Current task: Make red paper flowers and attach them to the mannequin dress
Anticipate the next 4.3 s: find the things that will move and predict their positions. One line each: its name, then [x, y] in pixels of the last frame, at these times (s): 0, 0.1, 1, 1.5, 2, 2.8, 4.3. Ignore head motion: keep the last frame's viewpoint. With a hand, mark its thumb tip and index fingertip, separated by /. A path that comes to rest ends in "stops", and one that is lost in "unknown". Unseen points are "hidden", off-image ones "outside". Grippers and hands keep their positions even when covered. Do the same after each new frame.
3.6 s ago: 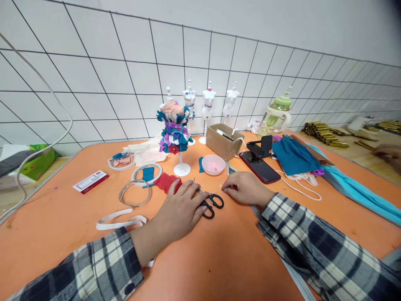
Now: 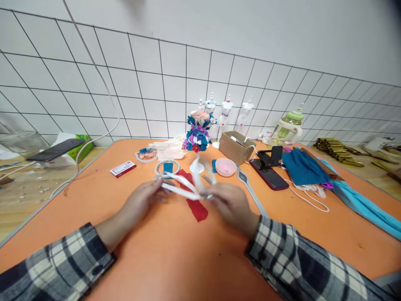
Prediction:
black-handled scissors: [209, 181] [209, 181] [209, 181] [209, 181] [209, 181] [209, 181] [218, 188]
thin tape ring with loose white strip: [200, 179] [232, 145] [242, 150] [241, 146] [239, 148] stops
white tape roll: [167, 168] [167, 168] [167, 168] [167, 168] [163, 171] [144, 159] [147, 184]
left hand: [163, 177]/[171, 188] [153, 168]/[157, 181] [156, 181]/[164, 174] [158, 181]/[165, 175] [162, 178]/[163, 176] [151, 168]/[153, 164] [134, 194]/[144, 180]
right hand: [208, 195]/[200, 196] [227, 162]/[222, 162] [256, 141]/[250, 137] [249, 143]/[247, 140] [262, 149]/[259, 137] [249, 166]/[241, 155] [221, 193]/[214, 187]

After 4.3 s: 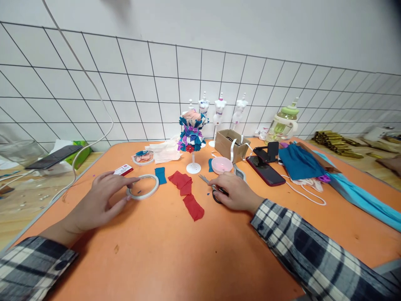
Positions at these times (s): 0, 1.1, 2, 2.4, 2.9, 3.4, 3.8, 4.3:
red crepe paper strip: [194, 207] [189, 211] [185, 212] [187, 211] stops
left hand: [130, 197]/[140, 183] [181, 232]/[192, 218] [186, 231]/[184, 233] [185, 226]/[184, 230] [185, 226]/[186, 228] [186, 229]/[184, 230] [185, 223]/[184, 227] [185, 223]/[185, 226]
right hand: [216, 192]/[209, 186] [200, 226]/[198, 228] [194, 224]/[195, 227] [192, 226]/[193, 223] [191, 223]/[194, 226] stops

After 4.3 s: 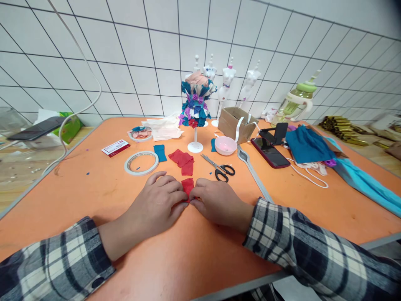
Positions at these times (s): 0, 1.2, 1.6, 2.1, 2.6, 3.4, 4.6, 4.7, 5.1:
red crepe paper strip: [188, 187] [187, 191] [188, 191] [188, 192] [188, 193] [188, 198] stops

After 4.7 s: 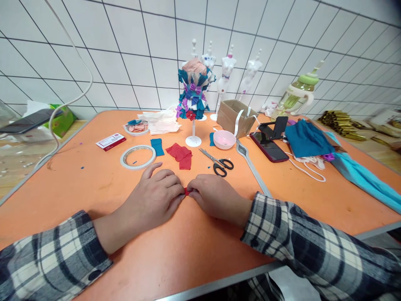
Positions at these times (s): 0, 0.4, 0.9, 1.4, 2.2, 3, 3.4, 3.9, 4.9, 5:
red crepe paper strip: [186, 191] [187, 193] [187, 193] [185, 193] [184, 194] [185, 195] [189, 200] [180, 186] [180, 183] [180, 183]
left hand: [182, 193]/[180, 196] [184, 193]/[183, 196] [183, 193]/[182, 195] [183, 193]/[184, 191] [186, 194]/[186, 190] [181, 193]/[184, 197] [183, 198]/[186, 202] [173, 186]/[176, 190] stops
right hand: [192, 192]/[192, 196] [192, 191]/[192, 196] [192, 191]/[192, 195] [190, 191]/[192, 195] [190, 192]/[193, 194] [190, 194]/[191, 197] [194, 197]/[193, 202] [207, 170]/[202, 168] [227, 154]/[225, 158] [228, 152]/[225, 155]

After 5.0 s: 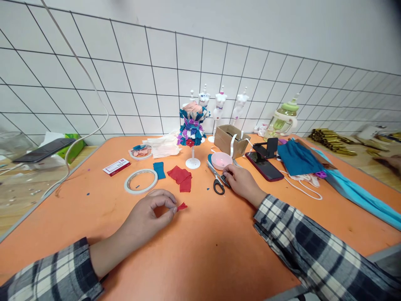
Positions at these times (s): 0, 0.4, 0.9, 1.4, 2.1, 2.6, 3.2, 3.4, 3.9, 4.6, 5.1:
red crepe paper strip: [182, 207] [182, 204] [181, 193] [186, 190] [190, 190] [189, 193] [186, 223] [187, 233] [177, 185] [181, 185] [181, 189]
left hand: [176, 207]/[175, 215] [178, 205]/[177, 211] [179, 195]/[178, 202] [183, 192]/[183, 200] [185, 195]/[187, 200] [184, 195]/[186, 199] [173, 214]/[186, 220] [178, 225]/[186, 232] [175, 186]/[175, 192] [179, 187]/[179, 192] [181, 193]/[179, 195]
right hand: [226, 173]/[224, 176] [221, 177]/[218, 178] [185, 206]/[186, 208] [186, 193]/[187, 198] [189, 190]/[190, 201] [187, 196]/[189, 202] [184, 216]/[184, 215] [188, 216]/[189, 217] [196, 193]/[197, 196] [184, 204]/[186, 202] [182, 198]/[185, 204]

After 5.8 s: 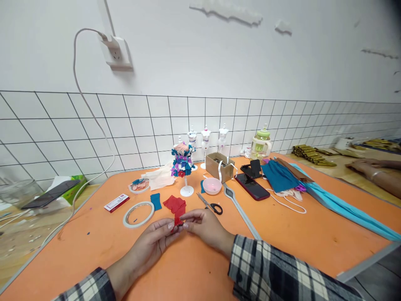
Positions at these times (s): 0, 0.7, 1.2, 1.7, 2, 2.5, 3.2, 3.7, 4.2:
red crepe paper strip: [178, 221] [180, 226] [176, 223] [170, 215] [174, 216] [180, 216] [183, 219] [181, 220] [180, 229]
left hand: [176, 226]/[177, 224] [177, 229]/[176, 229] [171, 226]/[170, 226] [169, 216]/[170, 220] [171, 214]/[171, 220] [176, 220]/[176, 225] [177, 225]/[181, 228] [175, 221]/[178, 223] [170, 228]/[178, 230]
right hand: [180, 227]/[179, 222] [181, 236]/[179, 224] [182, 237]/[180, 225] [183, 242]/[184, 237] [176, 222]/[180, 221] [175, 224]/[180, 227] [177, 223]/[182, 227] [178, 226]/[181, 223] [181, 228]/[186, 220]

